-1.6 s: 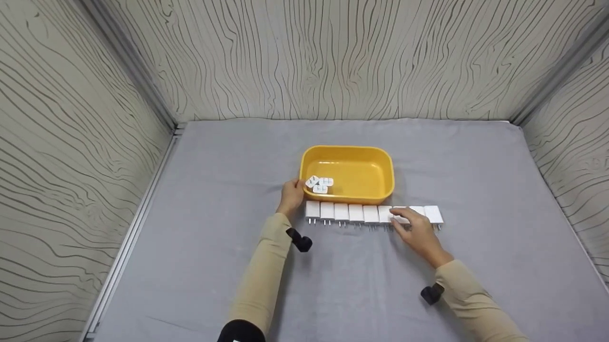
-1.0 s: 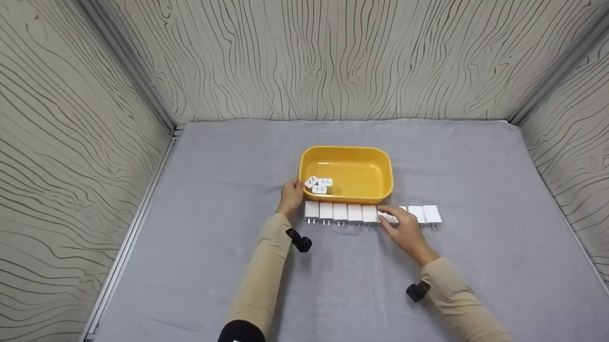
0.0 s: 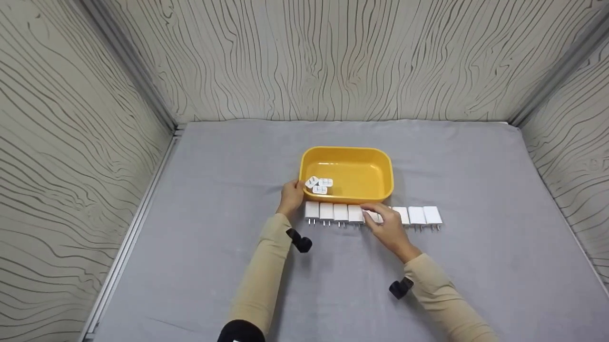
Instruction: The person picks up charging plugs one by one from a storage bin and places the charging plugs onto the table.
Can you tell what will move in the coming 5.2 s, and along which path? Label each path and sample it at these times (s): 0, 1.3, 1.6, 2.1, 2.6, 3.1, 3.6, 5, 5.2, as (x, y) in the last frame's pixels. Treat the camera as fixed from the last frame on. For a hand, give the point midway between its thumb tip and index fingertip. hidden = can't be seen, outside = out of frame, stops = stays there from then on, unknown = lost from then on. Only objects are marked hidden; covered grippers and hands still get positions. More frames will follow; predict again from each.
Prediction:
right hand: (369, 218) (354, 204) (350, 200) (345, 194) (338, 191) (337, 190) (335, 189) (341, 193) (341, 192)

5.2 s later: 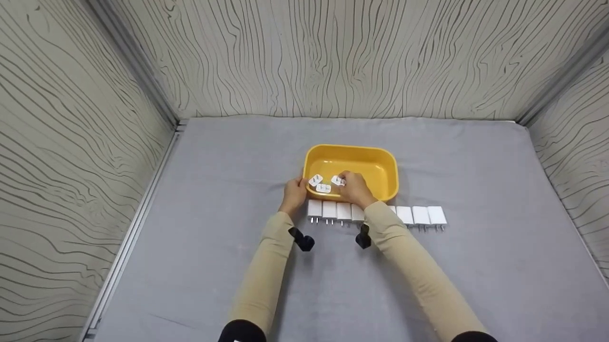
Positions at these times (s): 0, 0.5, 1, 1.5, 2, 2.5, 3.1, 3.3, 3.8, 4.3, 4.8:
white charging plug: (338, 181) (341, 182) (349, 183) (352, 182) (356, 185) (365, 183) (373, 183) (378, 182) (394, 182) (409, 188) (419, 195)
right hand: (345, 191) (346, 192) (352, 193) (357, 192) (363, 195) (372, 193) (382, 195) (387, 193) (404, 194) (419, 199) (431, 206)

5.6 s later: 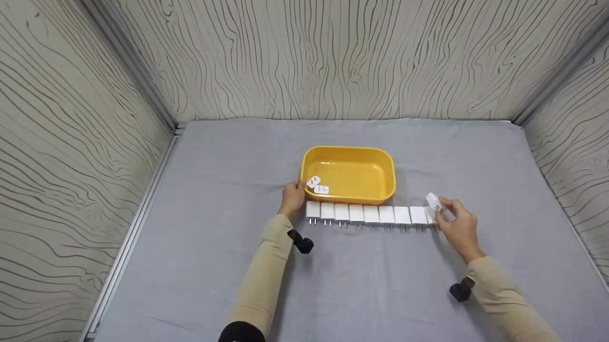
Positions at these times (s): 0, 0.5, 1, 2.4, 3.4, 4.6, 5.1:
white charging plug: (435, 202) (441, 207) (446, 209) (447, 214) stops
right hand: (447, 217) (454, 222) (459, 224) (454, 228) (402, 203) (399, 193) (399, 193)

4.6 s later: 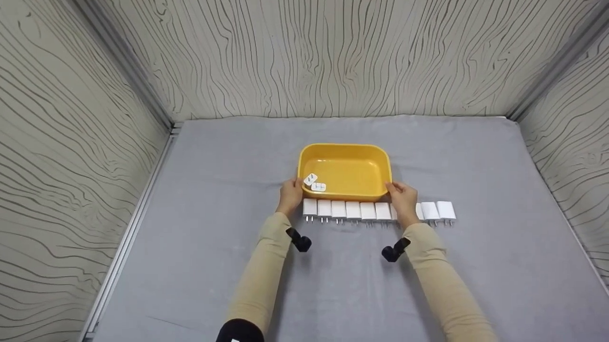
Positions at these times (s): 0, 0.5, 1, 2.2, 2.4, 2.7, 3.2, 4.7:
left hand: (312, 188) (307, 180) (320, 177) (325, 191) (324, 191) (325, 192) (325, 185) (314, 175)

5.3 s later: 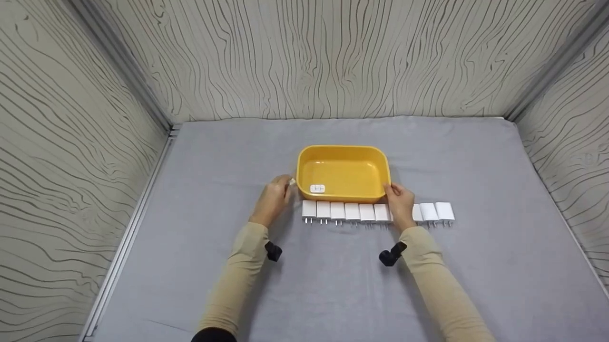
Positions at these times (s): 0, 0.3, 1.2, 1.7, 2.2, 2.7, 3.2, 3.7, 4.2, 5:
white charging plug: (292, 181) (293, 186) (294, 200) (295, 203) (294, 203) (295, 203) hidden hidden hidden hidden
left hand: (300, 191) (304, 200) (309, 215) (308, 219) (309, 221) (311, 218) (315, 211) (322, 202) (326, 192) (329, 195)

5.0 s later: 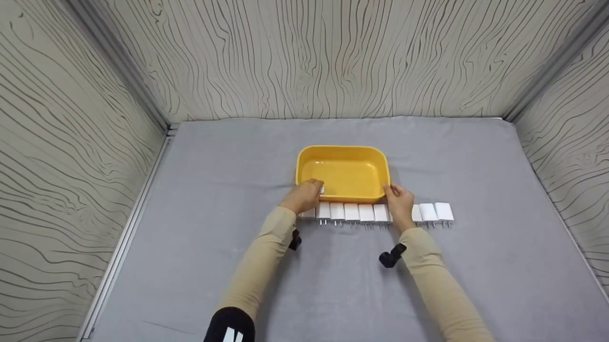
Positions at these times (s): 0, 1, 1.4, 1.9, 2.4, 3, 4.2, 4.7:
white charging plug: (321, 190) (322, 192) (324, 192) (326, 188) (324, 189) (319, 187) (312, 189) (305, 188)
left hand: (329, 196) (330, 199) (330, 201) (337, 193) (336, 197) (329, 198) (321, 200) (312, 200)

